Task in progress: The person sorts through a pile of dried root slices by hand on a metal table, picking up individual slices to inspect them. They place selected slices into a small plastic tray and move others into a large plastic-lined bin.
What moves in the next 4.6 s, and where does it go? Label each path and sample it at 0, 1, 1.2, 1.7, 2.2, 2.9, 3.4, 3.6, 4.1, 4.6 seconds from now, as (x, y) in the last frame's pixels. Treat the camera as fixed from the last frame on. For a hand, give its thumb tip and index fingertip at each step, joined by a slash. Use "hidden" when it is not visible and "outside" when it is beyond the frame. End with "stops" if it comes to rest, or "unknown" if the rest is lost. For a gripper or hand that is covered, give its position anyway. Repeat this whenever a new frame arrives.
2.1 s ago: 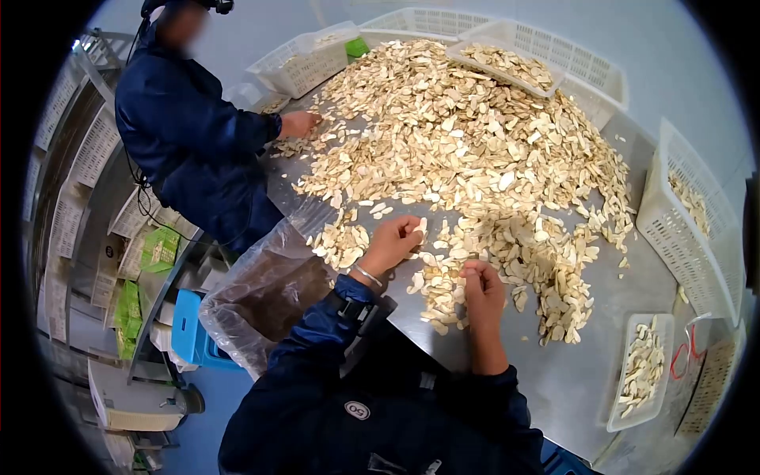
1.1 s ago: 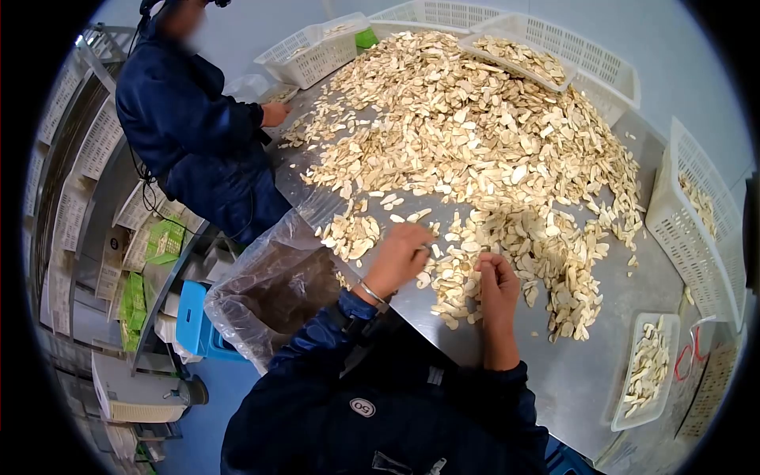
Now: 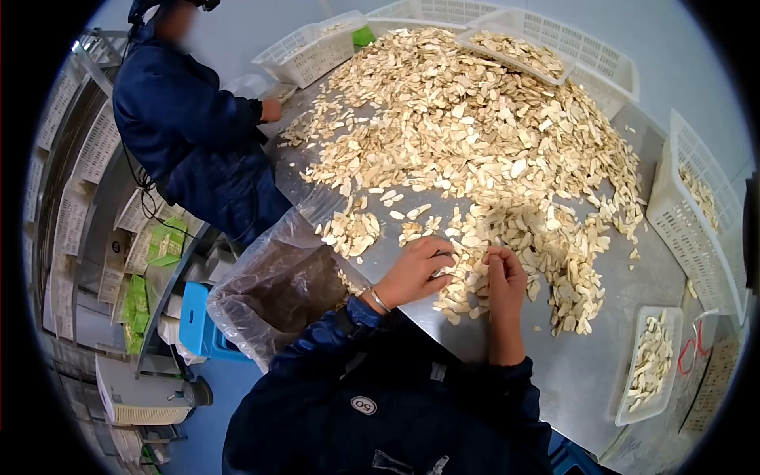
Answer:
left hand: (449, 271)/(449, 265) (428, 250)/(425, 246) (421, 245)/(420, 244) (448, 269)/(451, 264) (409, 252)/(410, 245) (424, 270)/(425, 259) (452, 270)/(456, 254) (436, 256)/(432, 252) (459, 244)/(463, 238) (463, 228)/(464, 219)
right hand: (494, 257)/(489, 251) (489, 257)/(485, 252) (483, 259)/(479, 253) (464, 267)/(462, 263) (474, 264)/(471, 258) (494, 257)/(489, 252) (508, 256)/(502, 251) (508, 255)/(502, 250) (504, 255)/(498, 252) (496, 255)/(487, 253)

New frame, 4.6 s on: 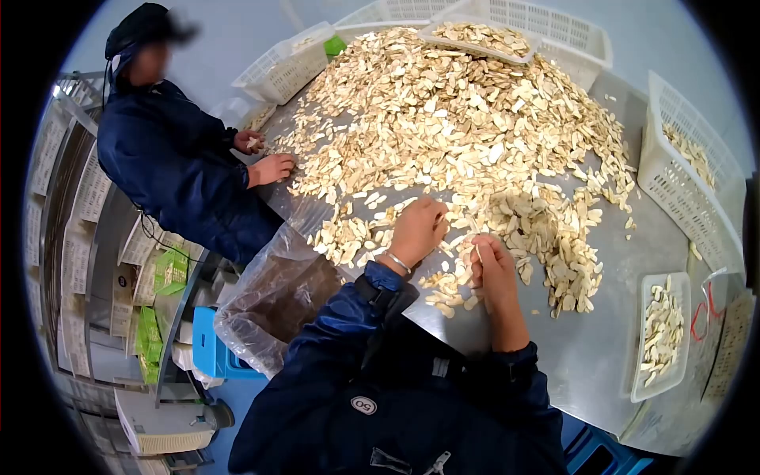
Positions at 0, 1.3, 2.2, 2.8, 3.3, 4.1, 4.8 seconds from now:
left hand: (445, 219)/(444, 211) (460, 259)/(467, 247) (415, 252)/(415, 248) (440, 260)/(440, 253) (460, 269)/(462, 245) (453, 256)/(449, 233) (447, 255)/(449, 242)
right hand: (480, 242)/(471, 242) (470, 246)/(462, 244) (482, 242)/(476, 243) (482, 243)/(476, 242) (465, 252)/(461, 249) stops

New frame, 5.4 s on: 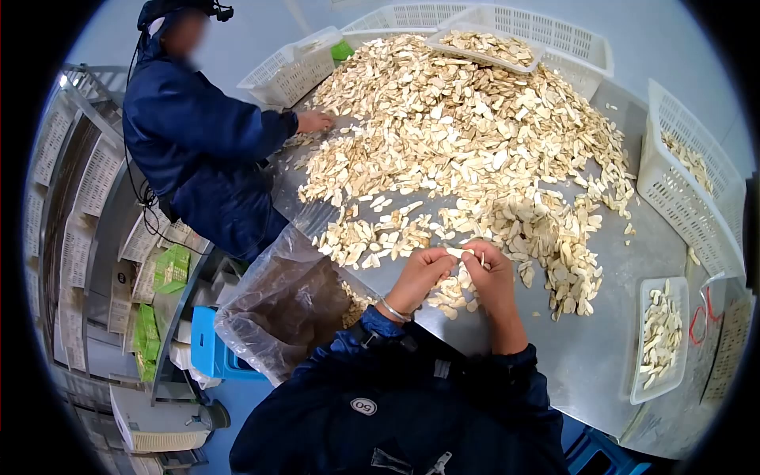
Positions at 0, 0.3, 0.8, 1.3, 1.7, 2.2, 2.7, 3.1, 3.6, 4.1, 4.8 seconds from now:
long pale root slice: (458, 253) (509, 256) hidden hidden hidden hidden hidden hidden hidden hidden hidden
left hand: (453, 259)/(454, 269) (447, 264)/(442, 261) (458, 269)/(457, 252) (455, 268)/(453, 261) (451, 261)/(452, 258) (457, 254)/(456, 251) (426, 266)/(433, 253) (461, 307)/(463, 294) (449, 254)/(449, 236) (416, 224)/(410, 209) (452, 238)/(454, 211)
right hand: (466, 255)/(464, 249) (515, 241)/(509, 240) (496, 246)/(495, 239) (482, 249)/(478, 244) (480, 251)/(477, 245) (472, 253)/(468, 252) (491, 246)/(486, 245) (533, 239)/(528, 236) (526, 241)/(522, 237) (518, 240)/(513, 239) (511, 245)/(515, 228)

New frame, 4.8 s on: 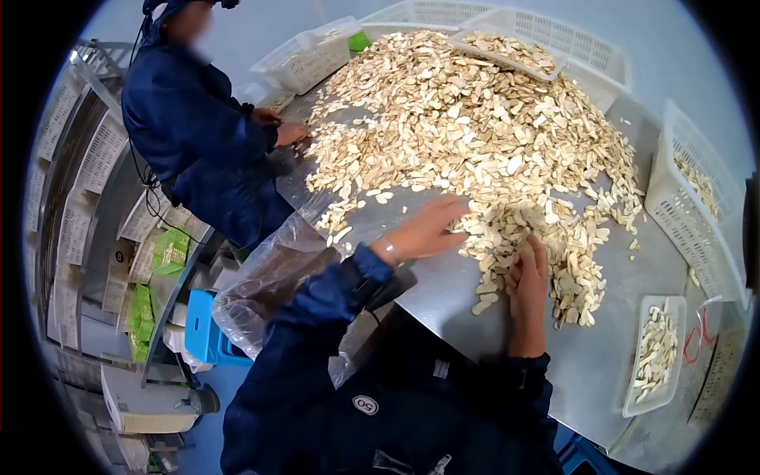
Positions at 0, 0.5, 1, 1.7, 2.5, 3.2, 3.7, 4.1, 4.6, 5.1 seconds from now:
wide pale root slice: hidden hidden hidden hidden (481, 250) (453, 255) hidden hidden hidden hidden
left hand: (465, 240)/(468, 213) (474, 241)/(479, 217) (427, 235)/(426, 231) (448, 229)/(449, 221) (462, 236)/(463, 234) (444, 248)/(449, 243) (455, 258)/(454, 246) (429, 239)/(437, 235) (393, 260)/(395, 249) (417, 244)/(416, 239)
right hand: (522, 251)/(526, 235) (507, 256)/(511, 240) (511, 251)/(508, 242) (509, 253)/(505, 244) (504, 248)/(490, 244) (488, 256)/(475, 251) (497, 256)/(489, 253) (499, 255)/(492, 249) (496, 256)/(490, 251) (491, 257)/(485, 253)

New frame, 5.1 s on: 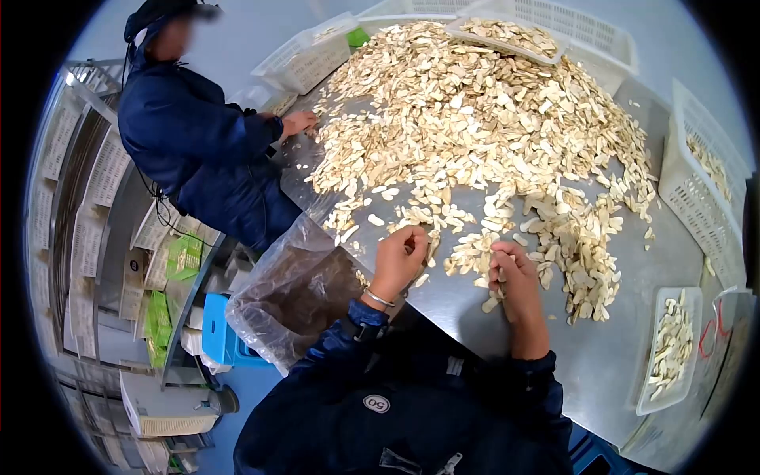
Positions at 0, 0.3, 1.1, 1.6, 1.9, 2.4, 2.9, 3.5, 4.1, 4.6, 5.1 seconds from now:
oval pale root slice: hidden (442, 251) (483, 256) (473, 250) (481, 254) (478, 255) (477, 265) (471, 262) hidden hidden hidden
handful of root slices: (500, 274) (501, 278) (498, 267) (502, 264) (504, 265) (504, 264) (496, 266) (488, 269) (486, 280) stops
left hand: (423, 241)/(422, 236) (441, 255)/(438, 242) (477, 267)/(479, 258) (465, 255)/(466, 249) (474, 264)/(477, 251) (473, 264)/(473, 261) (475, 273)/(473, 271) (469, 270)/(474, 267) (417, 215)/(416, 209) (435, 201)/(440, 195) (438, 224)/(443, 212)
right hand: (499, 253)/(493, 248) (496, 254)/(490, 249) (483, 262)/(484, 259) (487, 256)/(491, 246) (488, 256)/(490, 251) (488, 258)/(487, 255) (482, 267)/(482, 263) (478, 260)/(476, 256) (486, 255)/(476, 253) (487, 252)/(473, 253) (486, 248)/(472, 249)

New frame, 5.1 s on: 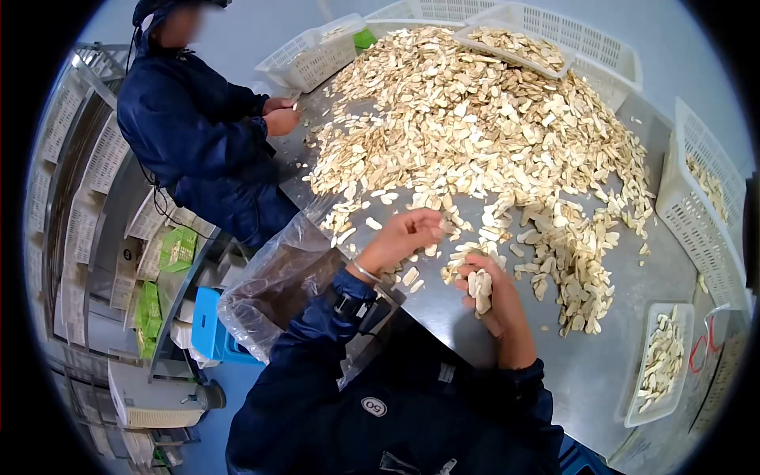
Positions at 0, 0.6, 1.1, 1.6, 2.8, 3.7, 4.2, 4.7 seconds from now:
handful of root slices: (480, 289) (480, 292) (480, 291) (481, 291) (478, 292) (500, 277) stops
left hand: (437, 232)/(443, 220) (402, 240)/(401, 231) (394, 231)/(393, 226) (408, 241)/(403, 231) (376, 221)/(375, 219) (409, 279)/(406, 270) (399, 232)/(398, 223) (396, 223)/(404, 217)

